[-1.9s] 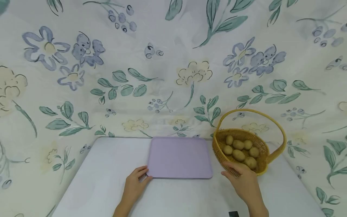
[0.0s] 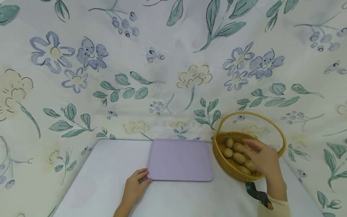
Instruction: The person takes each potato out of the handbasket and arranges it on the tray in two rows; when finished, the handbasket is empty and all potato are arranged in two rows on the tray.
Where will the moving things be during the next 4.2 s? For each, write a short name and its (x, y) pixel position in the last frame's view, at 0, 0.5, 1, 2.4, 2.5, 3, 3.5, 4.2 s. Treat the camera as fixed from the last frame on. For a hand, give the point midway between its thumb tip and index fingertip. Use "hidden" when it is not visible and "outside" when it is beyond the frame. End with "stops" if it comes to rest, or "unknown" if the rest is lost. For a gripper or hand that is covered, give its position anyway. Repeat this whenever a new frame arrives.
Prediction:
right hand: (239, 144) (239, 143) (238, 142) (233, 145) (234, 146) (233, 148) (231, 151) (231, 152)

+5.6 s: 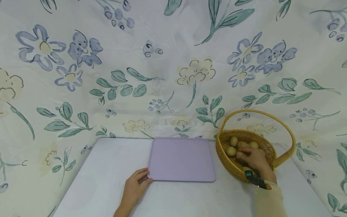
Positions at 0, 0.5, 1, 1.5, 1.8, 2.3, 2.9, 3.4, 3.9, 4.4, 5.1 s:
yellow-brown potato: (241, 157) (240, 155) (240, 154) (239, 152) (239, 151) (237, 147) (229, 140) (218, 137) (208, 137) (195, 137) (178, 138)
right hand: (234, 153) (234, 152) (233, 151) (233, 149) (233, 148) (231, 143) (223, 137) (212, 135) (202, 136) (189, 135) (172, 137)

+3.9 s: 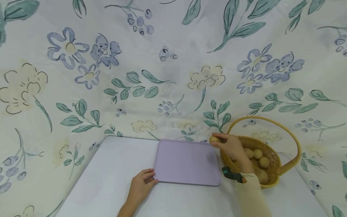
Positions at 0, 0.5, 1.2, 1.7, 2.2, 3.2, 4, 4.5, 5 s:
yellow-brown potato: (215, 140) (203, 139) (186, 139) (176, 141) (171, 140) (166, 145) stops
right hand: (208, 139) (196, 137) (179, 138) (169, 140) (164, 140) (159, 145) stops

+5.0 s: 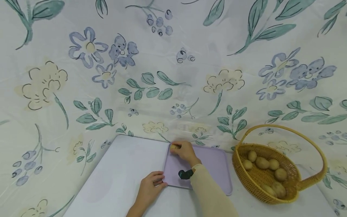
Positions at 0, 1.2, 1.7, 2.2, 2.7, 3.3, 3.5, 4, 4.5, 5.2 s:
right hand: (167, 147) (167, 144) (168, 141) (172, 137) (187, 137) (226, 141) (235, 146) (248, 157) (249, 159) (246, 160)

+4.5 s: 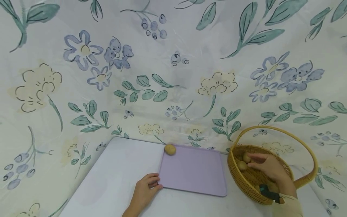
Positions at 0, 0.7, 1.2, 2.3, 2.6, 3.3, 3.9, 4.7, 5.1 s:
right hand: (243, 160) (240, 161) (239, 162) (239, 162) (239, 163) stops

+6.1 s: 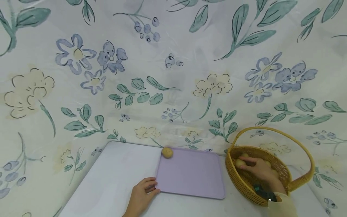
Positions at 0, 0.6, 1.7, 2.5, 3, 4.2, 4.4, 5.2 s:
yellow-brown potato: (240, 164) (240, 161) (233, 162) (230, 162) (223, 161) (199, 158) (197, 158) (190, 157)
right hand: (236, 162) (236, 159) (231, 162) (226, 160) (219, 160) (196, 157) (193, 157) (187, 157)

